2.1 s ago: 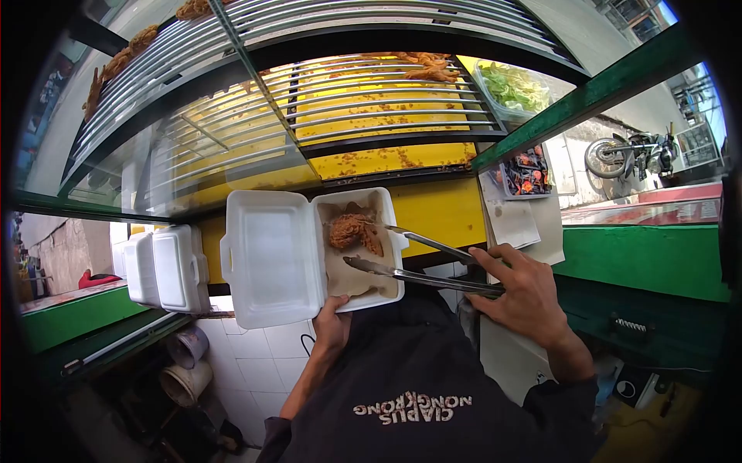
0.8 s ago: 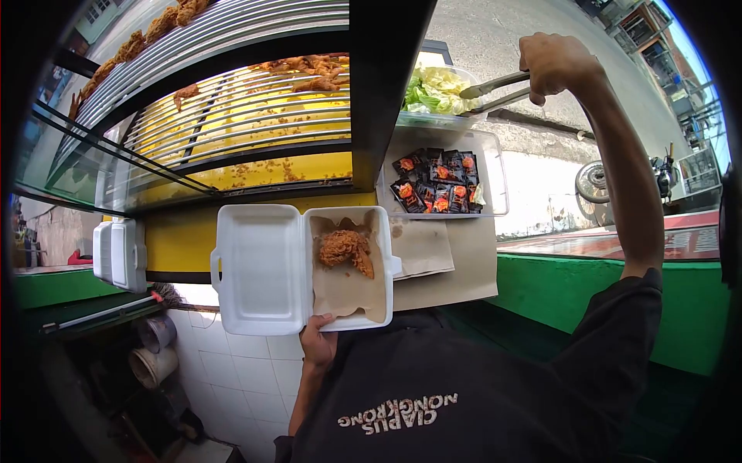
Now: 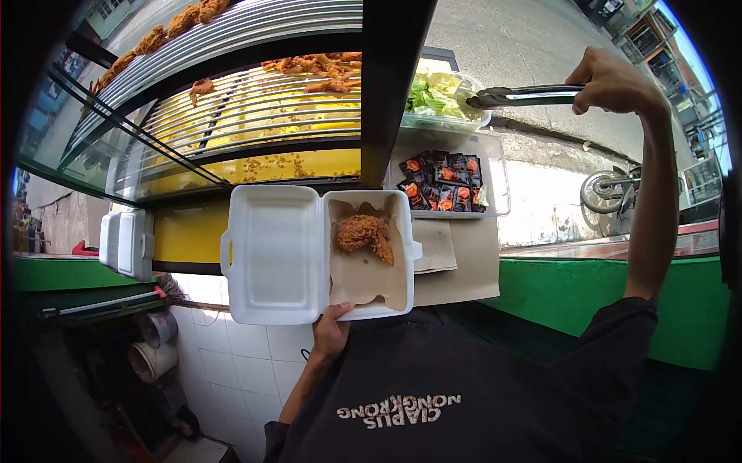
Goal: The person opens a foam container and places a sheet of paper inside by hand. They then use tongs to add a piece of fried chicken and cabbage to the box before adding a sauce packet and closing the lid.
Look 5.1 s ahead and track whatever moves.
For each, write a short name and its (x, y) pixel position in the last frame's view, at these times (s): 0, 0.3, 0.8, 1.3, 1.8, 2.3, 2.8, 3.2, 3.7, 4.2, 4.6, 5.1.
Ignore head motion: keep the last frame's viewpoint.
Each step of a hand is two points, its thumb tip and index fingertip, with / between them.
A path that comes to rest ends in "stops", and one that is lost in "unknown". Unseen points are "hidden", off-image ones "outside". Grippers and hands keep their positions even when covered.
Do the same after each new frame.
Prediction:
metal tongs: (533, 96) (520, 157) (481, 210) (520, 86) (523, 86) (520, 90) (533, 137) (479, 237) (507, 78) (479, 75) (522, 87) (519, 91)
pale cabbage leaf: (467, 102) (421, 182) (354, 257) (353, 265) (355, 264) (357, 262) (358, 257) (357, 254) (353, 259) stops
small cabbage piece: hidden hidden hidden hidden hidden (468, 97) (453, 128) (387, 264) stops
left hand: (343, 309)/(348, 292) (348, 301)/(356, 283) (342, 295)/(355, 281) (340, 303)/(345, 293) (334, 294)/(349, 283) (336, 292)/(349, 282) (342, 284)/(351, 272) (340, 286)/(353, 270) stops
right hand: (584, 116)/(581, 100) (590, 169)/(581, 128) (546, 193)/(535, 180) (554, 96)/(549, 74) (557, 93)/(549, 74) (558, 95)/(550, 83) (597, 164)/(600, 134) (553, 237)/(534, 211) (539, 94)/(536, 67) (514, 89)/(507, 68) (557, 104)/(552, 79) (552, 110)/(548, 86)

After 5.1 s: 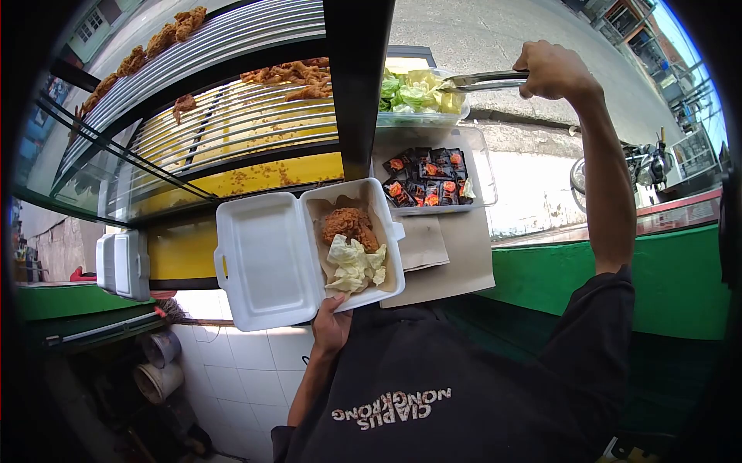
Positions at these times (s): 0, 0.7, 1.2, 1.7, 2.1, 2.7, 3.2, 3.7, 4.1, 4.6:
white foam clamshell container: (307, 252) (308, 247) (304, 251) (282, 257) (232, 270) (182, 274) (171, 273) (182, 266) (193, 265) (204, 266)
metal tongs: (496, 81) (528, 145) (452, 227) (414, 237) (372, 225) (292, 168) hidden hidden hidden (219, 156)
pale cabbage leaf: (345, 263) (347, 259) (343, 263) (319, 268) (261, 285) (202, 290) (188, 289) (198, 284) (208, 282) (223, 281)
small cabbage piece: (376, 264) (377, 261) (374, 268) (351, 269) (289, 286) (222, 290) (205, 289) (215, 287) (225, 287) (243, 287)
pale cabbage leaf: (441, 93) (417, 146) (356, 257) (334, 258) (275, 276) (211, 281) (196, 281) (206, 277) (217, 276) (236, 276)
sliding glass door: (93, 164) (93, 164) (93, 164) (93, 164) (93, 164) (93, 164) (120, 168) (160, 164) (198, 160) (196, 154)
left hand: (335, 295)/(343, 275) (333, 288)/(344, 272) (318, 283)/(336, 263) (291, 286)/(309, 263) (227, 298)/(255, 276) (173, 302)/(199, 283) (164, 298)/(185, 282) (170, 293)/(195, 280) (184, 289)/(206, 279) (196, 290)/(220, 274)
right hand: (531, 97)/(525, 73) (586, 171)/(579, 126) (510, 228)/(493, 201) (471, 252)/(456, 220) (396, 261)/(399, 231) (262, 179)/(279, 144) (142, 226)/(141, 220) (116, 190)/(110, 190) (147, 193)/(142, 187) (161, 200)/(166, 193)

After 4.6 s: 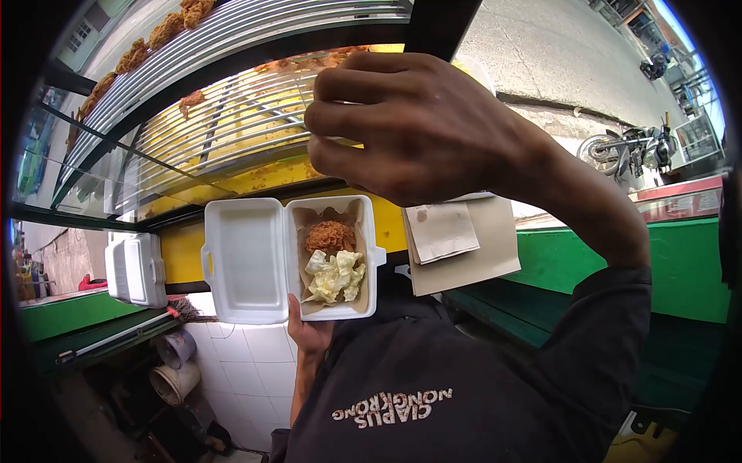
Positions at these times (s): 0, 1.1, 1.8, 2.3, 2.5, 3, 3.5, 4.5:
white foam clamshell container: (290, 259) (326, 256) (277, 251) (284, 251) (295, 247) (296, 247) (295, 249) (165, 355)
pale cabbage leaf: (322, 277) (358, 268) (304, 265) hidden hidden hidden hidden hidden
small cabbage piece: (354, 281) (387, 270) hidden hidden hidden hidden hidden hidden
pale cabbage leaf: (341, 269) (374, 257) (314, 251) hidden hidden hidden hidden hidden
black and red sauce packet: hidden (405, 263) (337, 254) (309, 260) hidden hidden hidden hidden
left hand: (285, 294)/(311, 268) (324, 286)/(347, 263) (285, 286)/(300, 268) (282, 330)/(258, 268) (316, 294)/(305, 261) (313, 286)/(307, 262) (296, 285)/(260, 273) (165, 383)/(170, 370)
right hand: (332, 151)/(345, 140) (427, 265)/(407, 261) (348, 242)/(344, 239) (345, 231)/(337, 237) (341, 231)/(335, 234) (336, 232)/(336, 232) (305, 217)/(312, 199) (156, 346)/(163, 314)

